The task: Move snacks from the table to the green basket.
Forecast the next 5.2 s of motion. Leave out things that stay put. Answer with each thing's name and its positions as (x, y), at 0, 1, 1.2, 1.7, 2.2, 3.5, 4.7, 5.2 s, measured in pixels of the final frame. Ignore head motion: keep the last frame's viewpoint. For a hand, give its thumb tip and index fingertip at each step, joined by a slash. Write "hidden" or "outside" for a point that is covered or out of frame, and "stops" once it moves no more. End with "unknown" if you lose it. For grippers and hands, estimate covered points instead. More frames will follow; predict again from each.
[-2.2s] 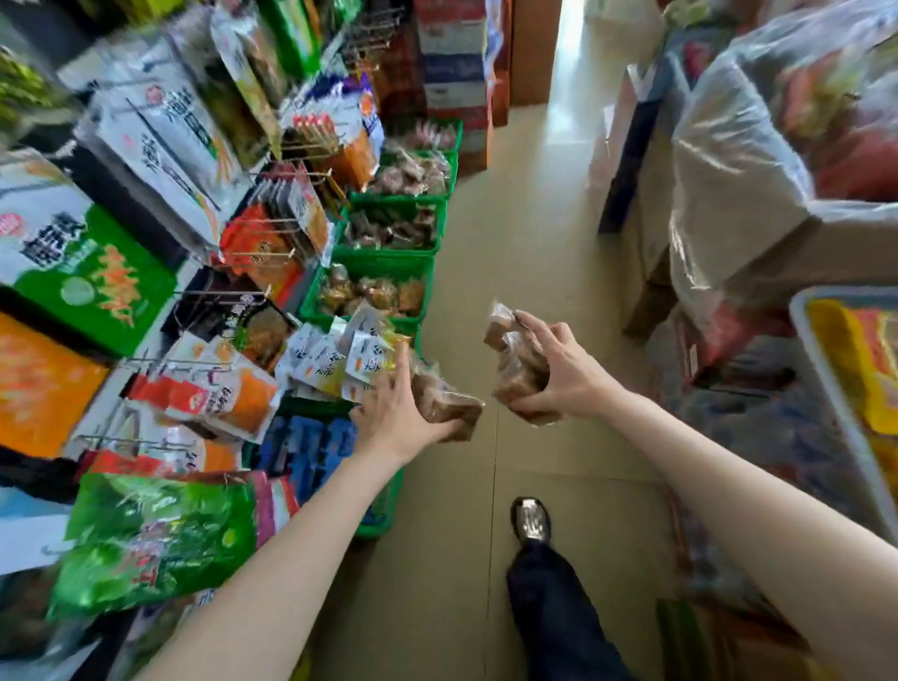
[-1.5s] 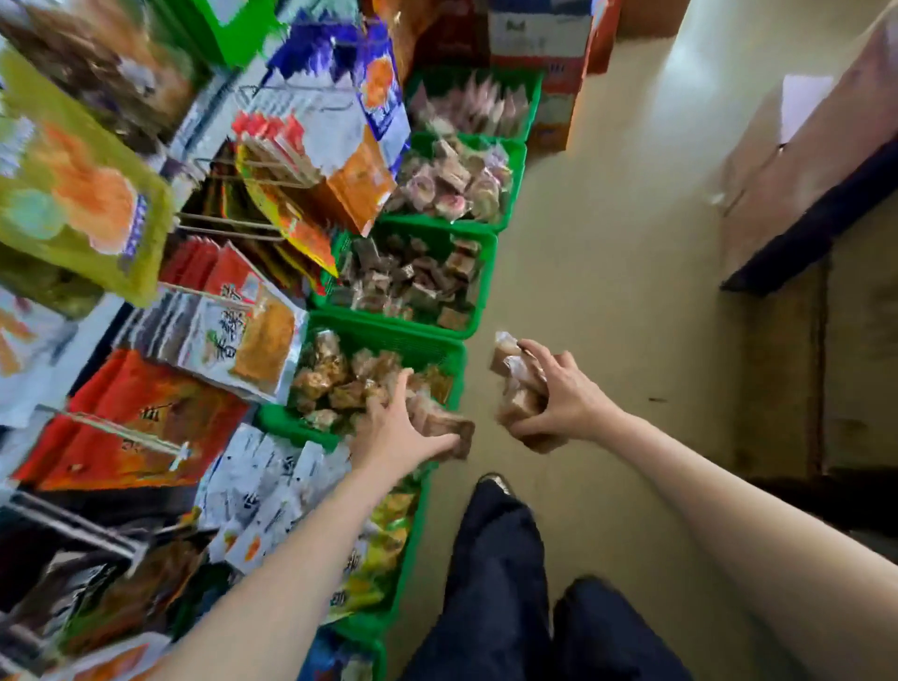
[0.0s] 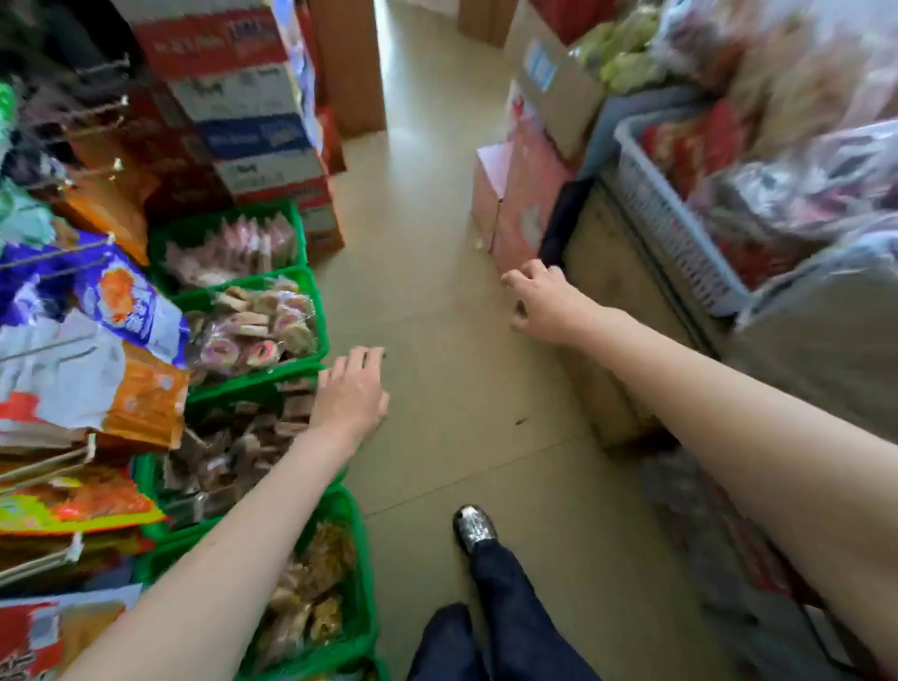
bunch of brown wrapped snacks: hidden outside outside outside outside outside (245, 466) (251, 469)
bunch of brown wrapped snacks: hidden outside outside outside outside outside (283, 419) (293, 408)
left hand: (378, 390)/(375, 346) outside unknown

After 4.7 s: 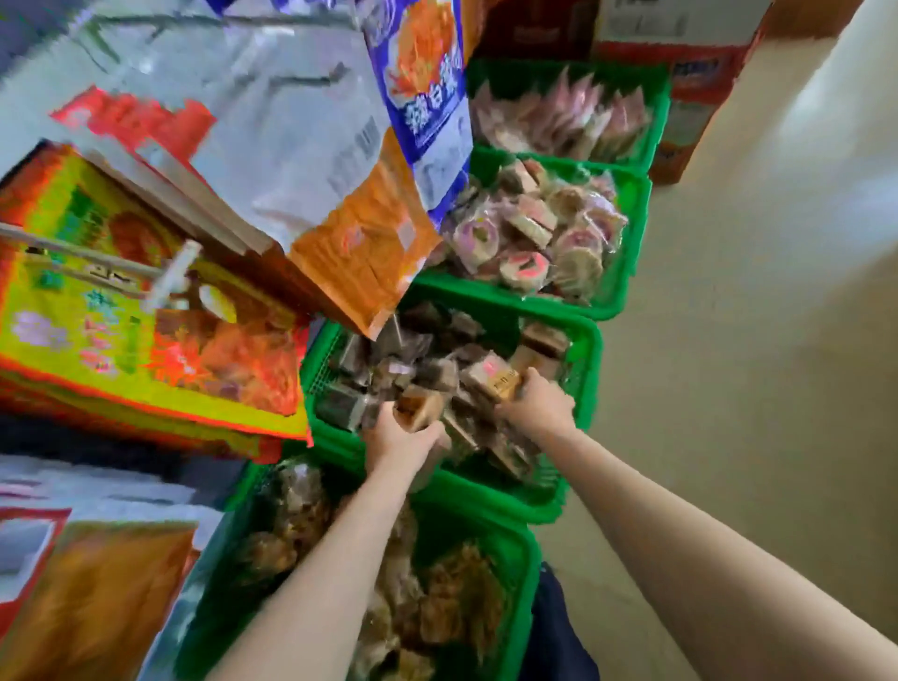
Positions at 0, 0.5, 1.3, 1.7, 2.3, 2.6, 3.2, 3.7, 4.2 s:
bunch of brown wrapped snacks: (420, 417) (427, 435) hidden hidden hidden hidden hidden hidden hidden
bunch of brown wrapped snacks: (498, 382) (529, 382) hidden hidden hidden hidden hidden hidden hidden
left hand: (442, 425)/(410, 411) (424, 421)/(405, 403) unknown
right hand: (492, 405)/(518, 382) (529, 397)/(565, 365) unknown

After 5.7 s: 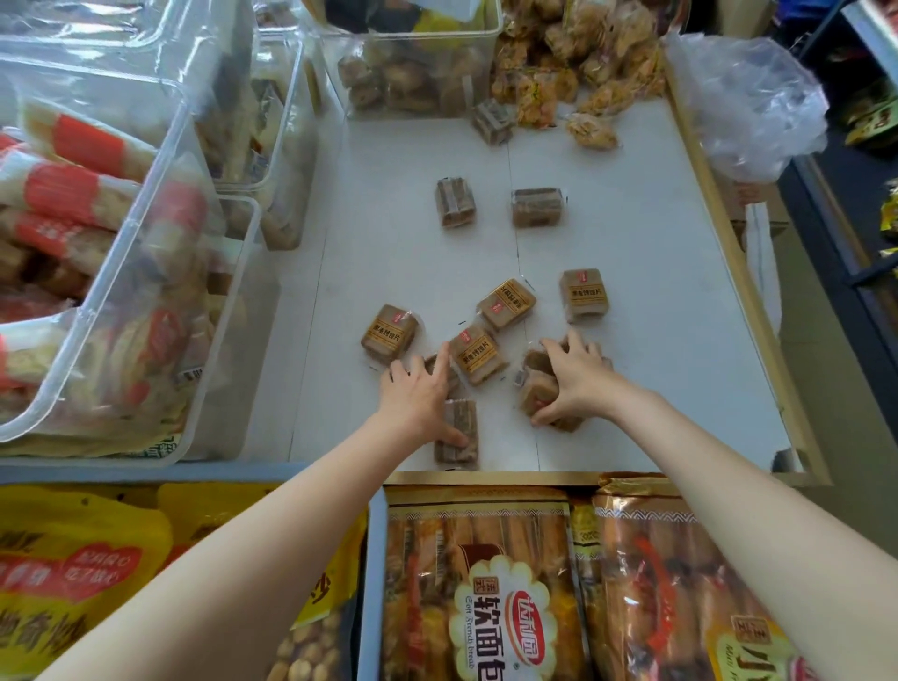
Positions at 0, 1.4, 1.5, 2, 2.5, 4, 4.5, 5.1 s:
bunch of brown wrapped snacks: (446, 400) (407, 387) (411, 387) (432, 391) (434, 371) (386, 415) outside hidden
bunch of brown wrapped snacks: (550, 385) (455, 390) (459, 394) (502, 379) (501, 373) (450, 431) hidden hidden
left hand: (469, 434)/(444, 333) (423, 436)/(394, 337) (421, 434)/(401, 334) (433, 438)/(432, 342) (427, 413)/(438, 358) (402, 454)/(391, 379) outside unknown
right hand: (524, 419)/(540, 345) (428, 410)/(454, 355) (437, 411)/(463, 355) (505, 400)/(489, 316) (503, 395)/(488, 309) (477, 461)/(437, 359) outside unknown

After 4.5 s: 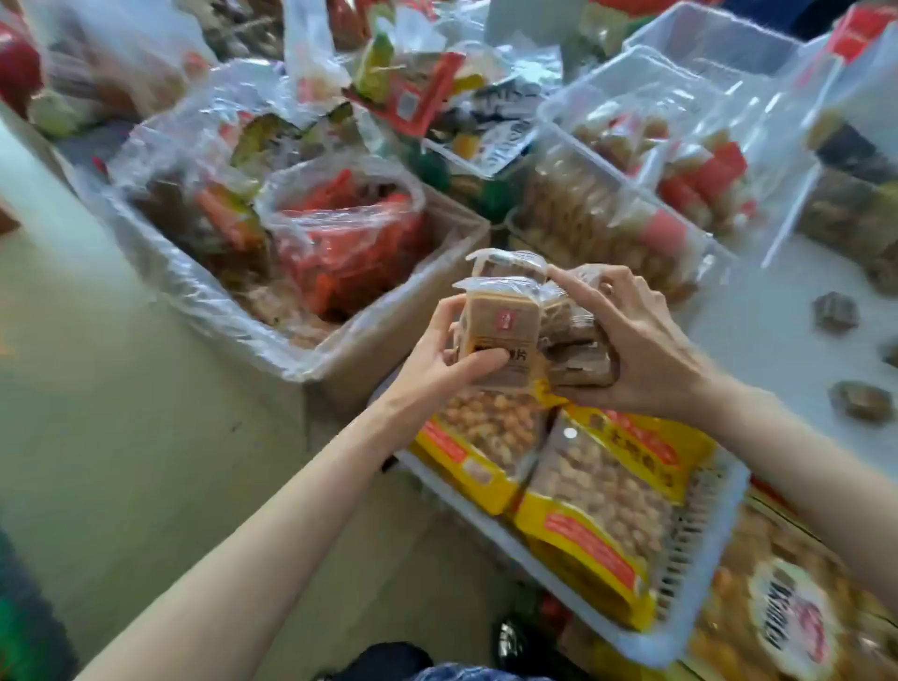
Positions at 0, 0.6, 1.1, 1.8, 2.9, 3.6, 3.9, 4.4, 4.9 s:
bunch of brown wrapped snacks: (501, 323) outside outside outside hidden hidden hidden hidden hidden
bunch of brown wrapped snacks: (575, 337) outside outside outside hidden hidden hidden hidden hidden
bunch of brown wrapped snacks: (860, 402) (860, 402) (860, 402) (860, 402) (860, 402) (860, 402) (860, 402) (831, 379) (770, 353)
left hand: (507, 358)/(494, 303) outside outside outside (589, 425)/(614, 400) (762, 409)/(774, 396) (808, 415)/(810, 389) (846, 402)/(849, 370) (784, 364)/(782, 344)
right hand: (547, 386)/(549, 263) outside outside outside (770, 571)/(802, 525) outside outside outside (861, 331)/(858, 316)

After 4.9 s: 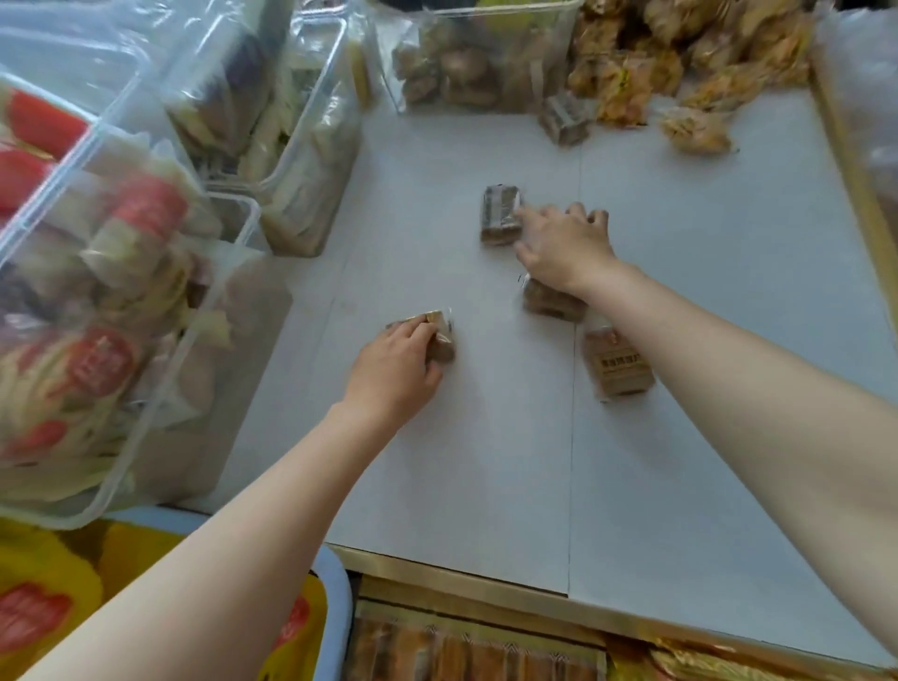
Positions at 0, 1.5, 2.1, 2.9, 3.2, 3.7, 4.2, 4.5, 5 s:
bunch of brown wrapped snacks: (425, 337) (496, 286) (533, 374) (476, 397) (477, 403) (476, 407) (389, 508) outside hidden
bunch of brown wrapped snacks: (617, 361) (617, 361) (729, 397) (603, 465) (604, 339) (561, 330) (493, 468) outside hidden
left hand: (431, 355)/(431, 317) (525, 297)/(512, 244) (567, 385)/(523, 338) (483, 430)/(481, 337) (482, 437)/(470, 357) (480, 442)/(470, 350) (421, 538)/(366, 431) outside unknown
right hand: (521, 239)/(522, 214) (621, 279)/(623, 255) (691, 412)/(715, 337) (562, 481)/(593, 366) (558, 341)/(629, 275) (524, 355)/(559, 284) (447, 512)/(498, 406) outside/(159, 561) unknown

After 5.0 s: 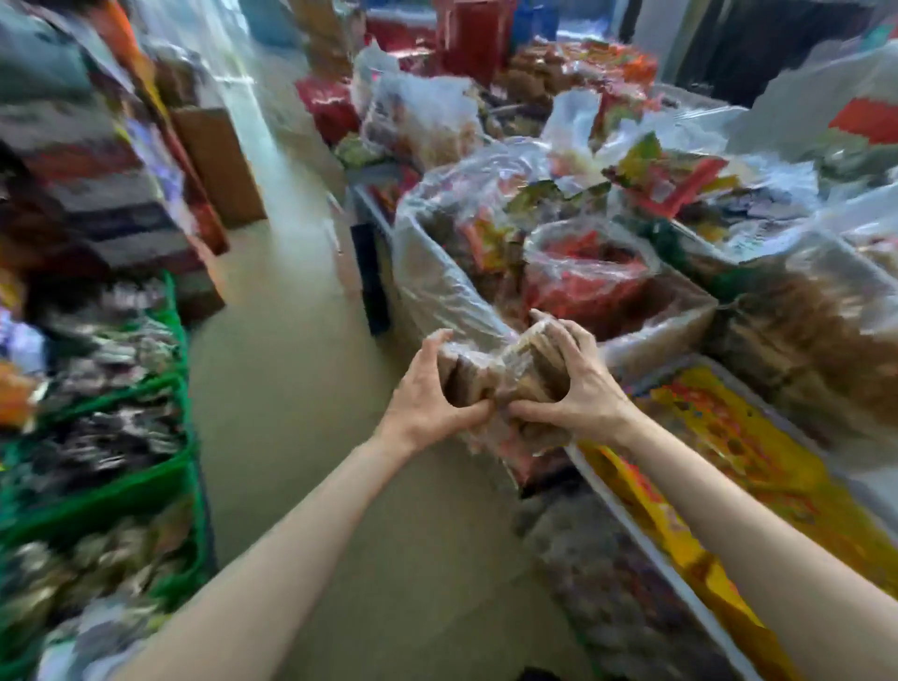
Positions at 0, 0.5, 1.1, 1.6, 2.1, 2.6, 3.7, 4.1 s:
bunch of brown wrapped snacks: (470, 379) (169, 359) (83, 426) (109, 446) hidden hidden hidden hidden
bunch of brown wrapped snacks: (537, 379) (219, 345) (142, 396) (149, 425) hidden hidden hidden hidden
left hand: (494, 404)/(452, 330) (189, 360)/(141, 342) (98, 430)/(58, 419) (137, 449)/(87, 439) (94, 400)/(82, 388) (302, 310)/(325, 293) outside outside
right hand: (503, 411)/(527, 311) (202, 360)/(188, 306) (135, 408)/(119, 382) (166, 432)/(138, 402) (140, 346)/(141, 326) (431, 278)/(452, 241) outside unknown

